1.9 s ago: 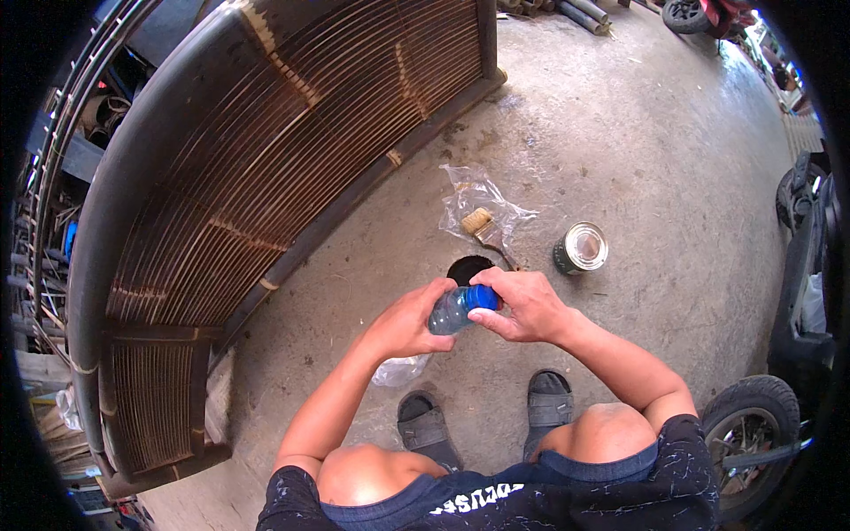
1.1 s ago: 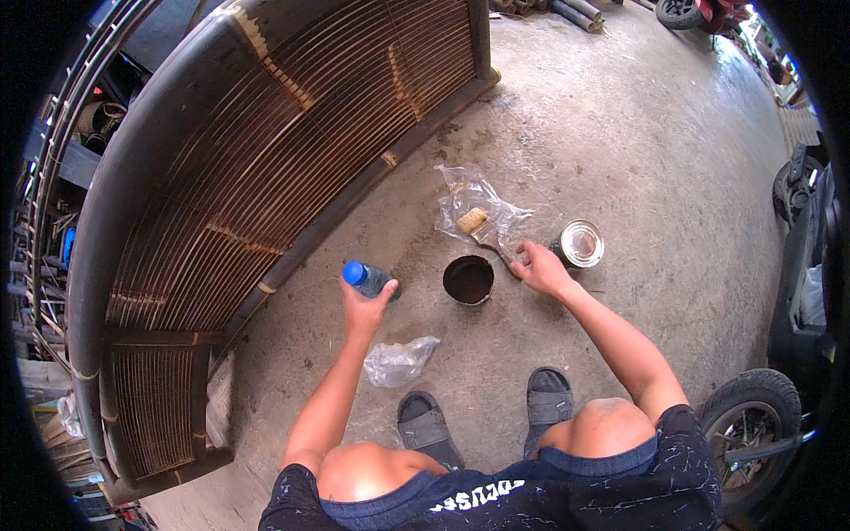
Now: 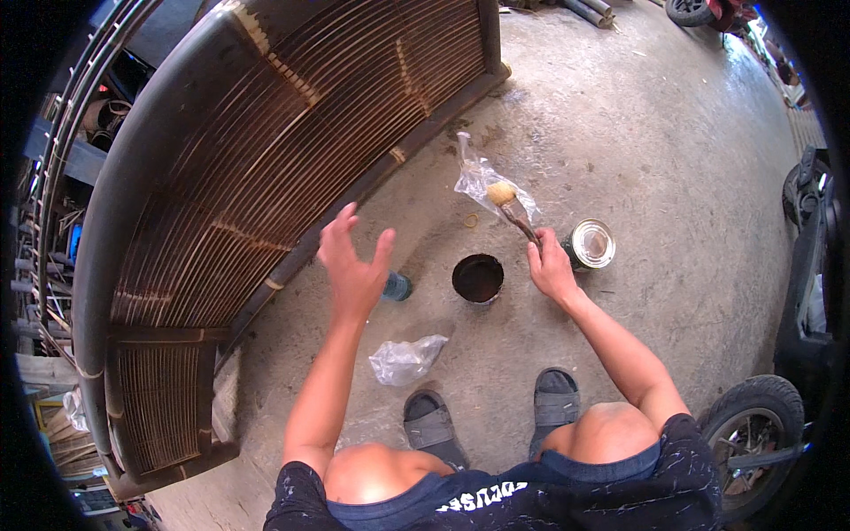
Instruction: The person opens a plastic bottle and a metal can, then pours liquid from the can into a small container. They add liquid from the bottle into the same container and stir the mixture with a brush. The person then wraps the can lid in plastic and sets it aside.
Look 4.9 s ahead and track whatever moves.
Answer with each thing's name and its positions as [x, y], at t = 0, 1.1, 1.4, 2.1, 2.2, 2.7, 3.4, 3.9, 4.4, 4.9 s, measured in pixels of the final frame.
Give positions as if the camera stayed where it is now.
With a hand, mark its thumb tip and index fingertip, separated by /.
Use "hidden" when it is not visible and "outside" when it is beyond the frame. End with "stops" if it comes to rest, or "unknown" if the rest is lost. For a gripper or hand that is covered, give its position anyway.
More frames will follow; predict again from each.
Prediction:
wooden-handled paintbrush: [513, 212] [566, 199] [598, 177] [645, 246] [643, 263] [537, 308] [479, 206] [462, 214] stops
stained clear plastic bag: [486, 183] [411, 190] [428, 194] stops
crumpled clear plastic bag: [405, 360] [405, 360] [405, 360] [405, 360] [405, 360] [413, 342] [430, 313] [450, 278] [483, 265] [560, 232]
left hand: [396, 238]/[348, 201] [397, 218]/[381, 192] [376, 210]/[358, 188] [407, 364]/[364, 348] [410, 367]/[364, 350] [400, 358]/[386, 343] [408, 324]/[397, 308] [434, 285]/[420, 265] [445, 270]/[434, 232] [496, 211]/[497, 173]
right hand: [532, 246]/[539, 234] [574, 231]/[564, 233] [605, 217]/[597, 213] [635, 276]/[639, 272] [626, 294]/[630, 286] [555, 332]/[559, 318] [497, 226]/[503, 216] [478, 272]/[478, 240] [527, 249]/[523, 247] [595, 241]/[593, 233]

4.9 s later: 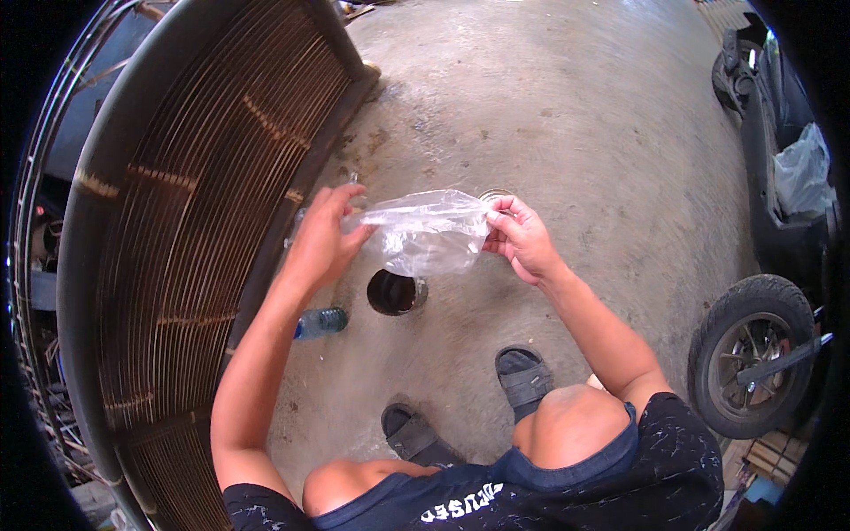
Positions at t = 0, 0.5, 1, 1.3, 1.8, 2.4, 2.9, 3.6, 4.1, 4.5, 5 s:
crumpled clear plastic bag: [428, 231] [493, 211] [497, 217] [497, 214] [496, 224] [491, 239] [476, 229] [478, 227] [492, 231] [495, 231] [494, 209]
left hand: [372, 228]/[363, 190] [504, 223]/[497, 183] [495, 242]/[447, 186] [474, 232]/[460, 208] [474, 227]/[470, 206] [466, 231]/[468, 211] [450, 236]/[452, 210] [446, 212]/[440, 201] [469, 225]/[476, 200] [474, 224]/[436, 200] [477, 210]/[436, 178]
right hand: [492, 215]/[489, 208] [538, 209]/[536, 202] [512, 198]/[519, 195] [512, 198]/[512, 196] [501, 226]/[487, 221] [497, 239]/[477, 235] [544, 198]/[539, 193] [504, 231]/[504, 230] [510, 232]/[506, 238] [522, 215]/[517, 224] [527, 193]/[530, 196]

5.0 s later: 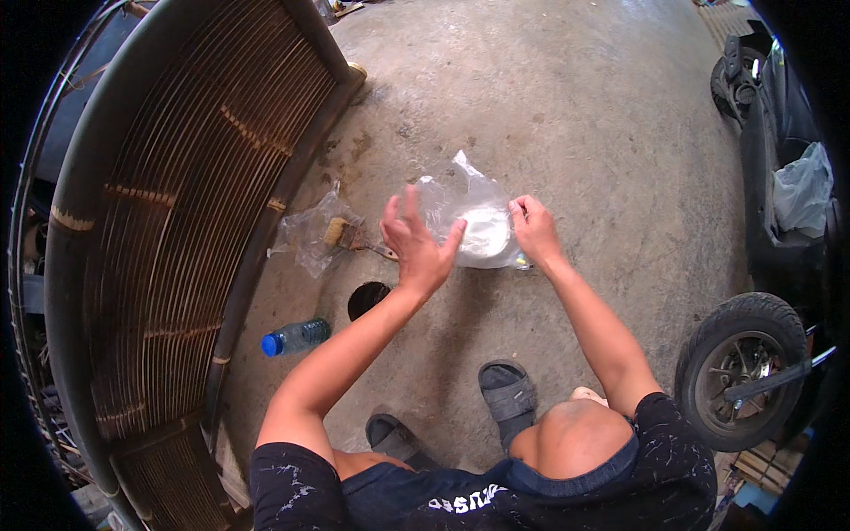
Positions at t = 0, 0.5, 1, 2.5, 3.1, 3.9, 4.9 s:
left hand: [457, 225]/[413, 193] [483, 265]/[462, 199] [473, 255]/[430, 191] [457, 224]/[457, 219] [453, 216]/[455, 219] [444, 224]/[440, 209] [358, 258]/[358, 252]
right hand: [511, 204]/[514, 207] [497, 207]/[499, 219] [531, 202]/[526, 200] [511, 219]/[510, 217] [498, 201]/[498, 202] [523, 218]/[520, 217] [548, 231]/[544, 228]

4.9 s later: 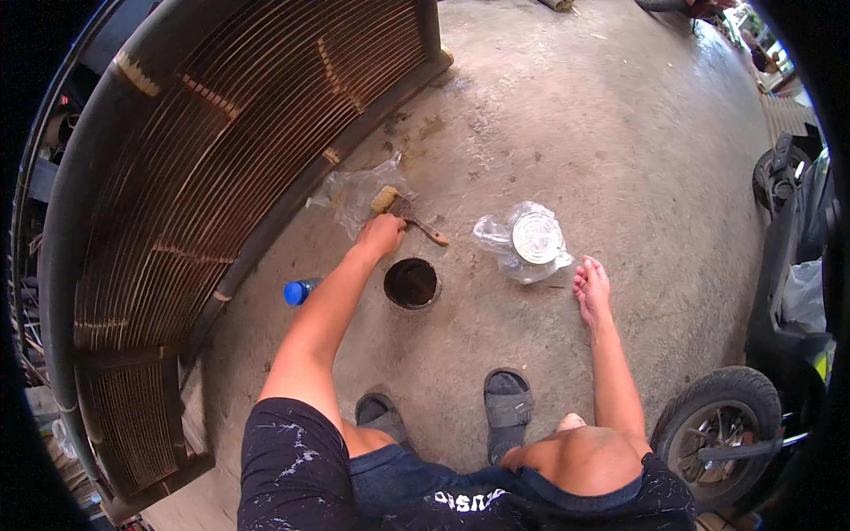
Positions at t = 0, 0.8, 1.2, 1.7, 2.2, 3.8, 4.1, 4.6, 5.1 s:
wooden-handled paintbrush: [405, 212] [405, 212] [405, 212] [405, 212] [405, 212] [405, 212] [405, 212] [401, 208] [417, 193]
yellow rubber band: hidden hidden hidden [460, 297] [481, 327] [503, 322] [498, 307] [386, 336] hidden
left hand: [401, 232]/[402, 227] [408, 218]/[404, 213] [430, 215]/[428, 219] [457, 294]/[454, 297] [478, 329]/[477, 333] [501, 331]/[493, 332] [496, 310]/[495, 310] [389, 342]/[388, 335] [374, 389]/[373, 384]
right hand: [587, 261]/[583, 258] [570, 263]/[567, 261] [585, 262]/[583, 254] [474, 297]/[466, 297] [493, 302]/[505, 319] [506, 314]/[503, 319] [503, 301]/[500, 309] [433, 233]/[434, 216] [444, 205]/[442, 194]

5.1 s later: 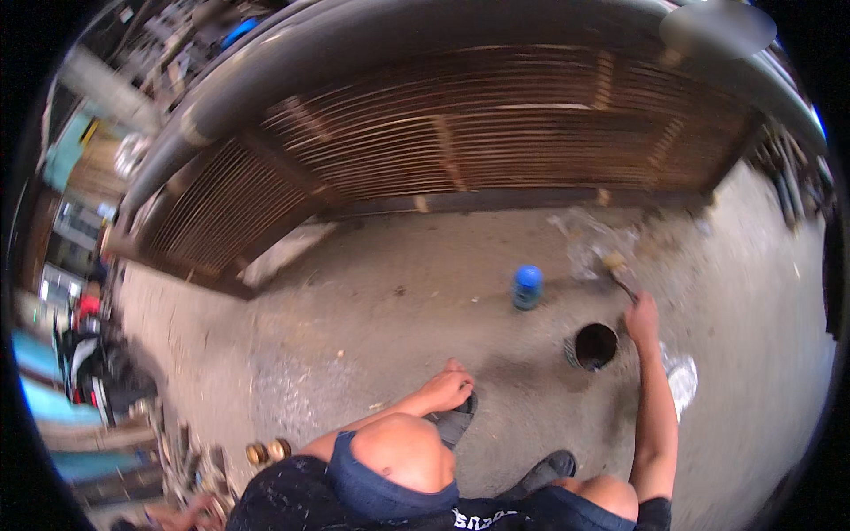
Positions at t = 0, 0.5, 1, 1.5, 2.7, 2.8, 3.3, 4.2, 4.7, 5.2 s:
clear blue plastic bottle: [527, 289] [527, 289] [527, 289] [527, 289] [527, 289] [527, 289] [527, 289] [518, 290] [515, 302] [545, 393]
blue bottle cap: [529, 277] [529, 277] [529, 277] [529, 277] [529, 277] [529, 277] [529, 277] [520, 277] [509, 252] [582, 401]
wooden-handled paintbrush: [623, 281] [664, 275] [677, 296] [713, 326] [642, 355] [646, 358] [641, 385] [681, 384] stops
stained clear plastic bag: [592, 243] [623, 232] [636, 265] [567, 302] [422, 338] stops
small dark open tin: [592, 345] [592, 345] [592, 345] [592, 345] [592, 345] [592, 345] [587, 348] [577, 358] stops
left hand: [466, 388]/[467, 383] [474, 366]/[473, 347] [492, 316]/[483, 285] [548, 283]/[567, 259] [537, 396]/[542, 337] [555, 391]/[553, 327] [578, 379]/[576, 323] [523, 306]/[503, 272] [505, 292]/[504, 284] [515, 408]/[530, 367]
right hand: [628, 306]/[633, 297] [658, 303]/[663, 297] [661, 330]/[664, 322] [687, 361]/[689, 351] [635, 391]/[647, 377] [634, 394]/[642, 379] [606, 425]/[627, 403] [639, 404]/[673, 386] [637, 372]/[659, 348] [546, 407]/[570, 391]

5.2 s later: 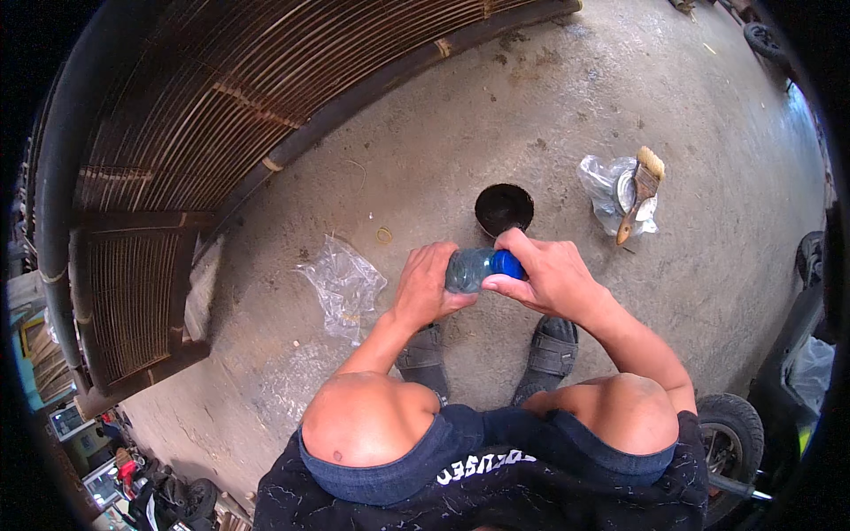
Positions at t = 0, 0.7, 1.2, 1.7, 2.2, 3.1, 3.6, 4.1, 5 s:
clear blue plastic bottle: [473, 271] [479, 294] [467, 259] [466, 258] [466, 256] [466, 257] [465, 256] [475, 281] [471, 297]
blue bottle cap: [507, 265] [519, 269] [572, 216] [573, 217] [573, 218] [573, 219] [569, 220] [528, 261] [524, 283]
left hand: [469, 295]/[457, 247] [470, 330]/[479, 284] [468, 293]/[449, 264] [465, 291]/[445, 263] [465, 292]/[440, 265] [465, 292]/[438, 265] [467, 290]/[440, 261] [474, 306]/[467, 263] [461, 321]/[464, 281]
right hand: [486, 285]/[507, 253] [537, 302]/[520, 296] [561, 235]/[561, 212] [560, 235]/[558, 213] [558, 236]/[558, 213] [557, 236]/[556, 215] [554, 237]/[552, 216] [517, 290]/[511, 254] [497, 300]/[521, 283]

